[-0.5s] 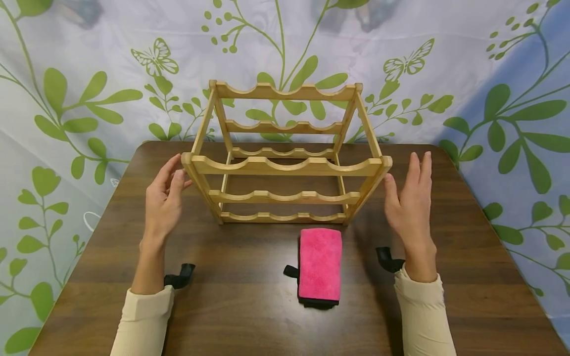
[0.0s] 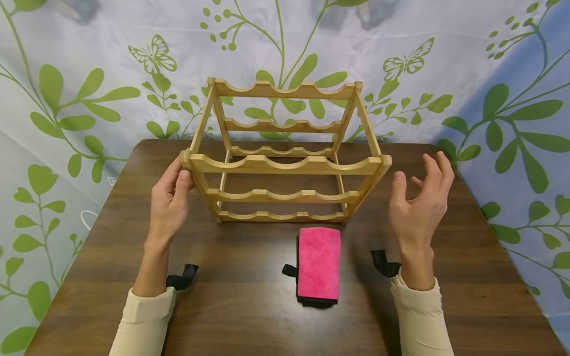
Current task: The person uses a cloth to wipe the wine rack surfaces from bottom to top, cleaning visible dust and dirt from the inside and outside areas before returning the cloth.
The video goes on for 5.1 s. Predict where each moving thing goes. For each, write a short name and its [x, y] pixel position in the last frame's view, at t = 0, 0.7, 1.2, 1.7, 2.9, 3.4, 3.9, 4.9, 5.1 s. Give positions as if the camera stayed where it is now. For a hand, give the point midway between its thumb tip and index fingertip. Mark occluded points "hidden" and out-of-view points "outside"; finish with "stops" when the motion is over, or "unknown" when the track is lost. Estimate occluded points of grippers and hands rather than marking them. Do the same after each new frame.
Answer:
pink cloth with black trim: [319, 265] [319, 265] [319, 265] [317, 267] [290, 265] [279, 268] [247, 252] [208, 183] [208, 184]
right hand: [418, 163] [390, 186] [324, 216] [305, 256] [290, 260] [281, 265] [255, 253] [223, 192] [222, 191]

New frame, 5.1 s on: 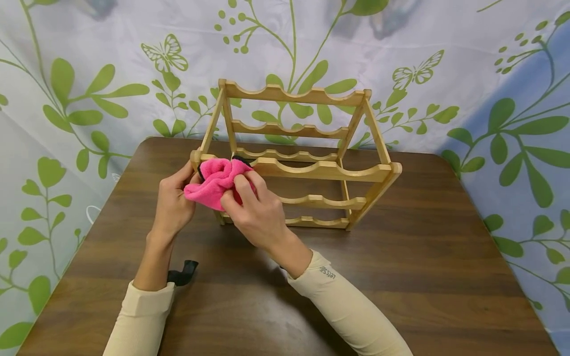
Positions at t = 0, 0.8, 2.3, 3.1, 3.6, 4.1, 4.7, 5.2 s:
pink cloth with black trim: [219, 184] [241, 191] [300, 190] [332, 190] [360, 189] [363, 178] [337, 182] [316, 187]
right hand: [232, 192] [255, 198] [306, 194] [343, 193] [372, 192] [378, 171] [346, 174] [327, 188]

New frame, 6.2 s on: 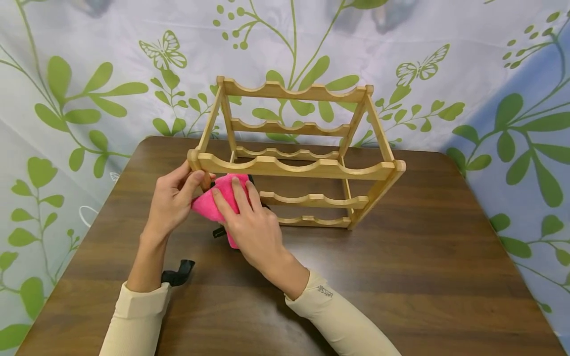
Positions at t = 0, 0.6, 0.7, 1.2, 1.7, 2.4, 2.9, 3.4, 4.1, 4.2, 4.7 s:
pink cloth with black trim: [223, 202] [221, 196] [222, 196] [228, 196] [236, 196] [254, 195] [270, 200] [274, 201] [291, 198] [297, 199] [313, 203]
right hand: [221, 201] [227, 190] [228, 190] [233, 193] [241, 195] [262, 195] [275, 197] [281, 200] [300, 197] [305, 196] [322, 199]

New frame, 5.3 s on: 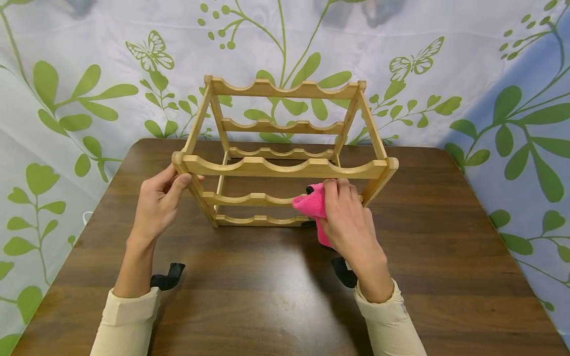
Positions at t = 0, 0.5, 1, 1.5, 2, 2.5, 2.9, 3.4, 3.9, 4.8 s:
pink cloth with black trim: [316, 206] [321, 205] [325, 206] [359, 177] [355, 176] [336, 180] [336, 180] [334, 181] [302, 193] [205, 188]
right hand: [328, 201] [334, 206] [334, 198] [367, 166] [357, 170] [341, 173] [340, 173] [340, 171] [310, 190] [213, 192]

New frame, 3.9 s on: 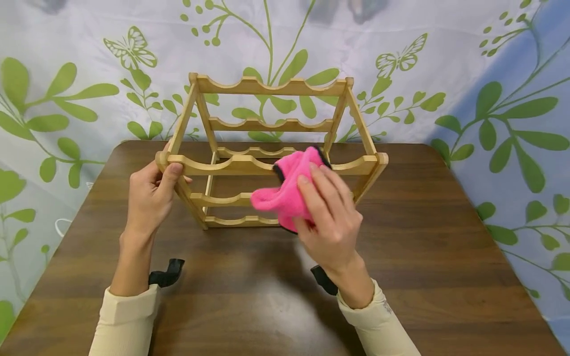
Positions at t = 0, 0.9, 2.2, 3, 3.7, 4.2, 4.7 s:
pink cloth with black trim: [293, 190] [191, 188] [232, 184] [273, 183] [306, 185] [334, 186] [351, 186]
left hand: [187, 163] [172, 169] [173, 160] stops
right hand: [301, 187] [200, 193] [246, 189] [281, 189] [317, 187] [343, 187] [358, 186]

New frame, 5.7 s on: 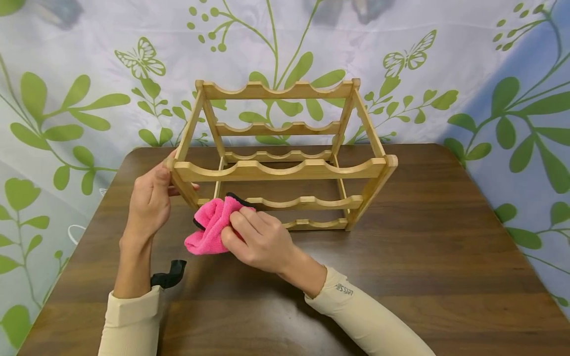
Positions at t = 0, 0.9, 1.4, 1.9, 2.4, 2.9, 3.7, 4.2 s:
pink cloth with black trim: [216, 224] [209, 215] [222, 214] [241, 212] [259, 212] [278, 211] [305, 208] [316, 210]
right hand: [233, 229] [224, 215] [238, 217] [259, 218] [273, 216] [292, 214] [316, 207] [327, 206]

